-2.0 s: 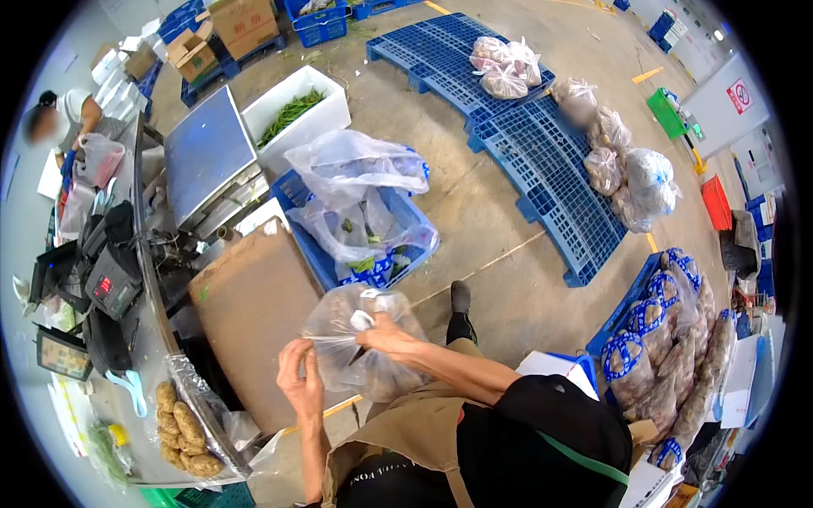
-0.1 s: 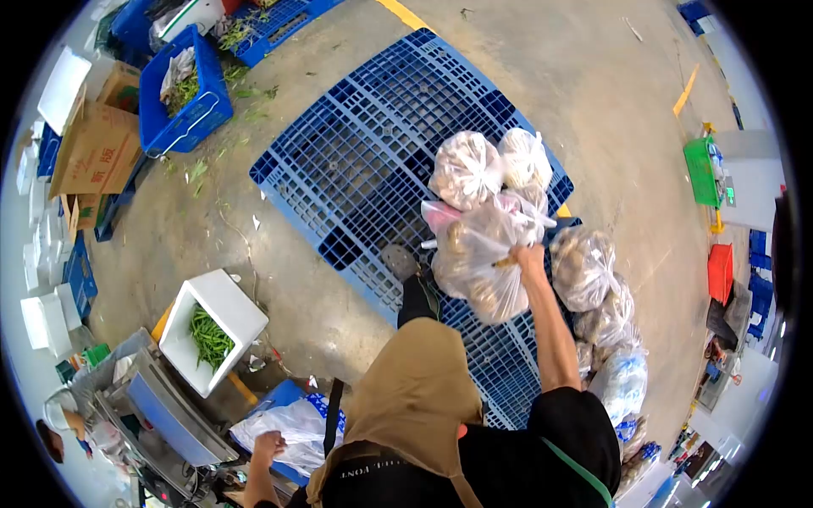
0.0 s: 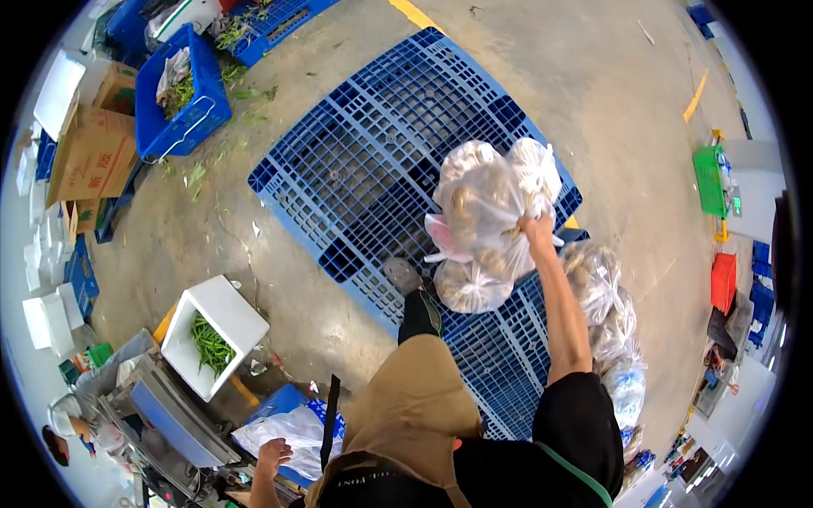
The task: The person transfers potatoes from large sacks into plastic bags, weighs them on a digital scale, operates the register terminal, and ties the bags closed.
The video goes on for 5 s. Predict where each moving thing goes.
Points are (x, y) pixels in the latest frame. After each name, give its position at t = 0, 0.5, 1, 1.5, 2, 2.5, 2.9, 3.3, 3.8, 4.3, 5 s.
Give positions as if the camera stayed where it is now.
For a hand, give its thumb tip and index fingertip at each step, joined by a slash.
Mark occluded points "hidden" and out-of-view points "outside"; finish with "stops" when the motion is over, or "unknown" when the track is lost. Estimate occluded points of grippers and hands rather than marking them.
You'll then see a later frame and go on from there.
tied clear bag of potatoes: (485, 213) (472, 108) stops
left hand: (280, 442)/(283, 442) (306, 449)/(312, 445) (338, 447)/(343, 441) outside outside/(438, 507) outside outside outside outside outside outside
right hand: (519, 221)/(523, 212) (472, 132)/(478, 126) (466, 313)/(467, 314) (350, 406)/(351, 408) (330, 479)/(330, 475) (321, 505)/(318, 504) outside outside outside outside outside

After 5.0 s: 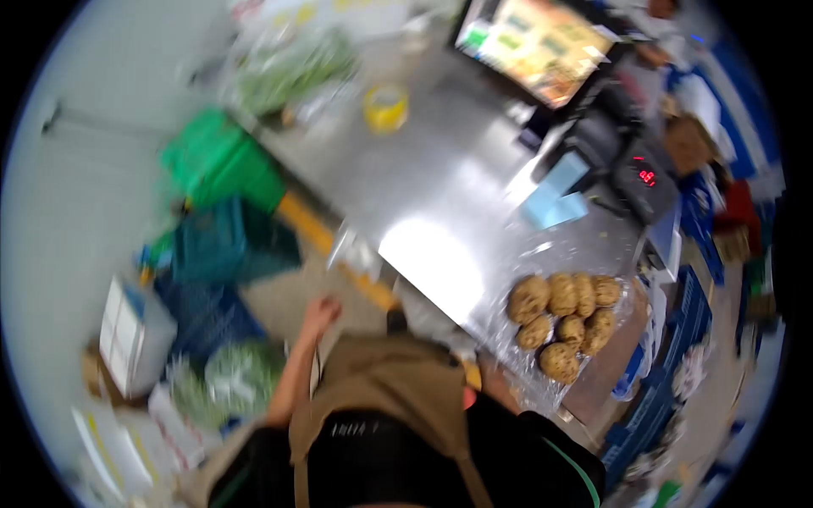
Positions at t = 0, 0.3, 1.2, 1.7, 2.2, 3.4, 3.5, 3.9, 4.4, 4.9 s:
clear plastic carrier bag: hidden hidden (316, 233) (306, 254) (316, 242) (433, 450) (452, 461) (498, 498) outside (607, 506)
left hand: (337, 302)/(340, 302) (340, 261)/(328, 244) (308, 219)/(310, 215) (289, 239)/(290, 242) (312, 253)/(312, 261) (458, 472)/(449, 470) (463, 491)/(458, 485) outside (595, 480)/(603, 474) (630, 460)/(634, 455)
right hand: (501, 356)/(494, 352) (498, 360)/(489, 360) (347, 216)/(350, 220) (304, 240)/(306, 237) (322, 253)/(326, 255) (428, 473)/(464, 478) (429, 491)/(462, 495) outside outside outside

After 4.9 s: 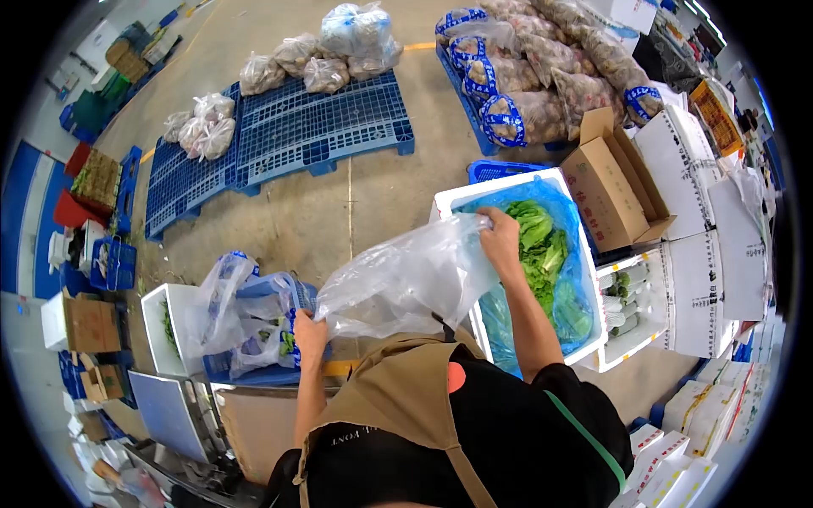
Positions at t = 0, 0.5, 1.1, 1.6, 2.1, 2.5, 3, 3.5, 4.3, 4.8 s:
clear plastic carrier bag: (404, 279) (385, 143) (431, 50) outside (442, 2) (444, 3) (446, 11) (453, 9) (478, 22) (480, 23)
torn, nearly empty sack with blue tape: (473, 32) (473, 32) (473, 32) (473, 32) (473, 32) (482, 33) (483, 39) (509, 33) (525, 81) (514, 94)
left hand: (318, 317)/(307, 312) (304, 151)/(307, 158) (385, 11)/(389, 9) outside outside (471, 10)/outside (465, 18)/(462, 15) (472, 3)/(471, 4) (503, 26)/(496, 32) (499, 26)/(494, 31)
right hand: (489, 229)/(481, 212) (482, 124)/(480, 117) (488, 89)/(490, 89) (500, 14)/(502, 17) (482, 8)/(486, 5) (483, 22)/(484, 17) (475, 12)/(475, 14) (519, 1)/(520, 3) (511, 40)/(510, 41) (519, 77)/(527, 79)

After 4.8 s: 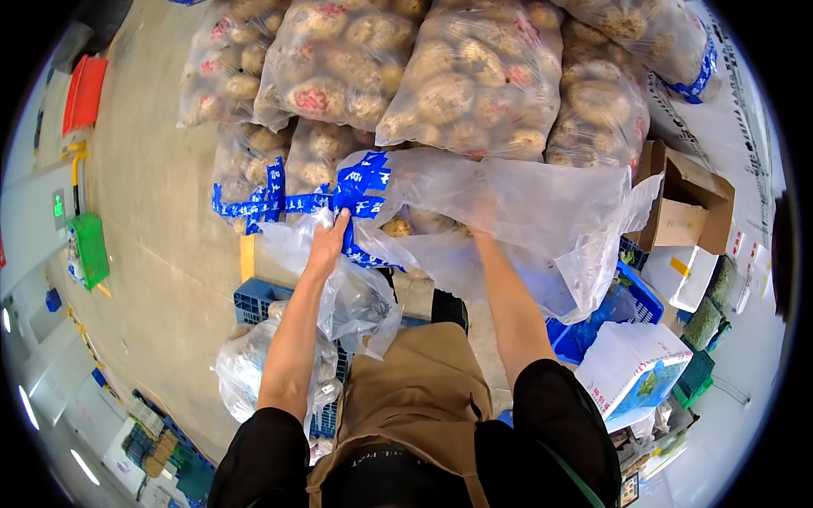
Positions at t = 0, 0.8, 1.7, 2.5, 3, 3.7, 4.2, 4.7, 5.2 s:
clear plastic carrier bag: (346, 290) (360, 305) (372, 336) (377, 328) (379, 329) (385, 320) (386, 322) (376, 322) (379, 327)
torn, nearly empty sack with blue tape: (489, 222) (472, 220) (478, 227) (469, 221) (469, 227) (465, 231) (466, 230) (463, 238) (462, 255)
left hand: (346, 212)/(348, 220) (330, 304)/(327, 300) (333, 387)/(341, 374) (342, 377)/(350, 365) (353, 368)/(356, 382) (367, 358)/(376, 353) (374, 354)/(381, 345) (364, 354)/(366, 341) (375, 375)/(369, 354)
right hand: (470, 197)/(478, 178) (479, 207)/(491, 189) (414, 232)/(412, 226) (386, 193)/(388, 185) (378, 205)/(379, 197) (375, 193)/(379, 182) (387, 187)/(390, 174) (397, 202)/(399, 183) (381, 346)/(376, 325)

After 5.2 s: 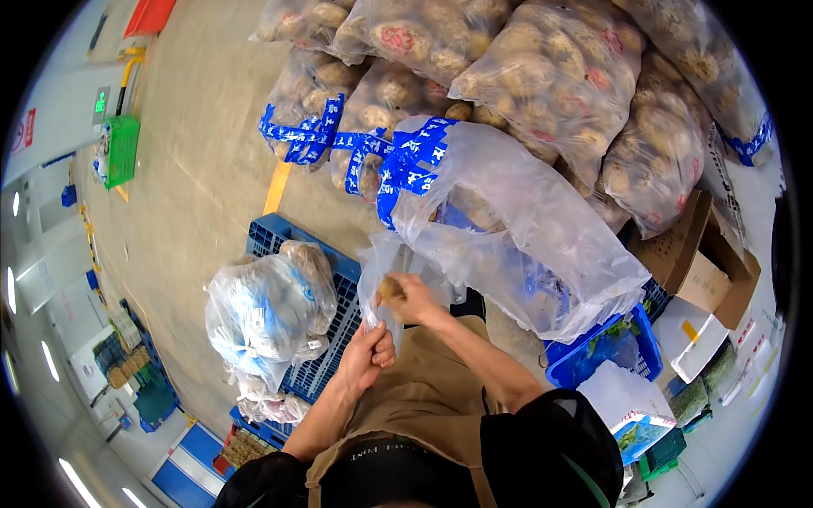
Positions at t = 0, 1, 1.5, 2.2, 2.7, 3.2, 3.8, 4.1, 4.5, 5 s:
clear plastic carrier bag: (400, 273) (384, 270) (386, 282) (388, 313) (414, 344) (445, 340) (508, 391) (536, 420) (557, 499) outside
torn, nearly empty sack with blue tape: (508, 222) (500, 208) (503, 218) (525, 236) (544, 299) (495, 464) outside outside hidden hidden
left hand: (380, 323)/(380, 300) (369, 314)/(372, 296) (358, 319)/(364, 300) (344, 366)/(353, 339) (351, 346)/(365, 331) (409, 324)/(410, 324) (470, 401)/(467, 396) (497, 437)/(498, 423) outside outside
right hand: (392, 300)/(394, 277) (421, 180)/(422, 173) (527, 256)/(503, 254) (438, 272)/(456, 243) (540, 355)/(541, 336) (470, 478)/(473, 475) outside (506, 493)/(510, 490) (535, 439)/(538, 429) (632, 400)/(638, 390)

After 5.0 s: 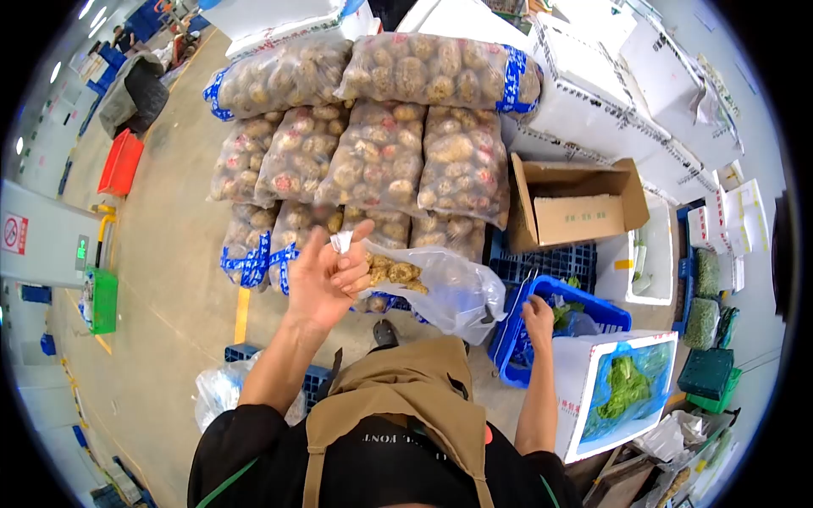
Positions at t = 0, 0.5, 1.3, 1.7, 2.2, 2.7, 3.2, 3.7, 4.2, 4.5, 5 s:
clear plastic carrier bag: (429, 286) (409, 214) (381, 186) (373, 191) (381, 201) (384, 200) (389, 204) (390, 220) (391, 205) (390, 190) (398, 184)
full potato sack with blue tape: (438, 72) (437, 65) (424, 96) (428, 89) (426, 98) (429, 103) (428, 111) (430, 115) (430, 94) (427, 90) (422, 89)
left hand: (318, 226)/(371, 230) (378, 164)/(368, 153) (372, 151)/(359, 142) (369, 152)/(359, 142) (369, 155)/(359, 144) (370, 157)/(361, 149) (370, 158)/(364, 153) (364, 169)/(361, 165) (361, 168)/(351, 164) (372, 122)/(358, 114) (414, 96)/(390, 86)
right hand: (527, 304)/(530, 297) (468, 93)/(470, 84) (440, 38)/(451, 46) (439, 45)/(449, 53) (448, 45)/(457, 47) (456, 41)/(461, 47) (470, 56)/(477, 64) (490, 71)/(493, 77) (415, 80)/(404, 70) (406, 81)/(391, 74) (409, 83)/(394, 74)

